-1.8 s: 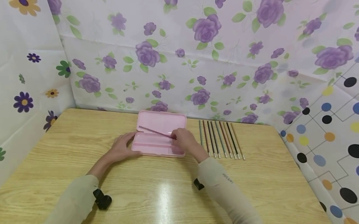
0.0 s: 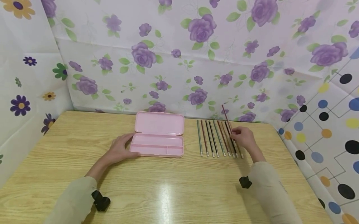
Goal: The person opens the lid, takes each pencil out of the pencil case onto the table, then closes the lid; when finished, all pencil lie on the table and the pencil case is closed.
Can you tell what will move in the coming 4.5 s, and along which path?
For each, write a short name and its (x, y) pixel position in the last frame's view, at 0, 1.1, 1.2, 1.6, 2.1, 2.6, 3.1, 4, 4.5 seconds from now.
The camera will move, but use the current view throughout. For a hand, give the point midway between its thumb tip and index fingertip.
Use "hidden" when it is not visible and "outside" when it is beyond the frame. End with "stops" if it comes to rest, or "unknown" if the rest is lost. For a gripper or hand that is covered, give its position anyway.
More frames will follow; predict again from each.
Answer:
red pencil: (228, 123) (240, 139) stops
pink pencil case with hinged lid: (158, 134) (158, 134) (158, 134) (158, 134) (158, 134) (158, 134) (158, 134) (155, 142) (154, 144)
right hand: (228, 132) (239, 145) (239, 145) (239, 143) (218, 128) (187, 122) (182, 117) (169, 141) (164, 148)

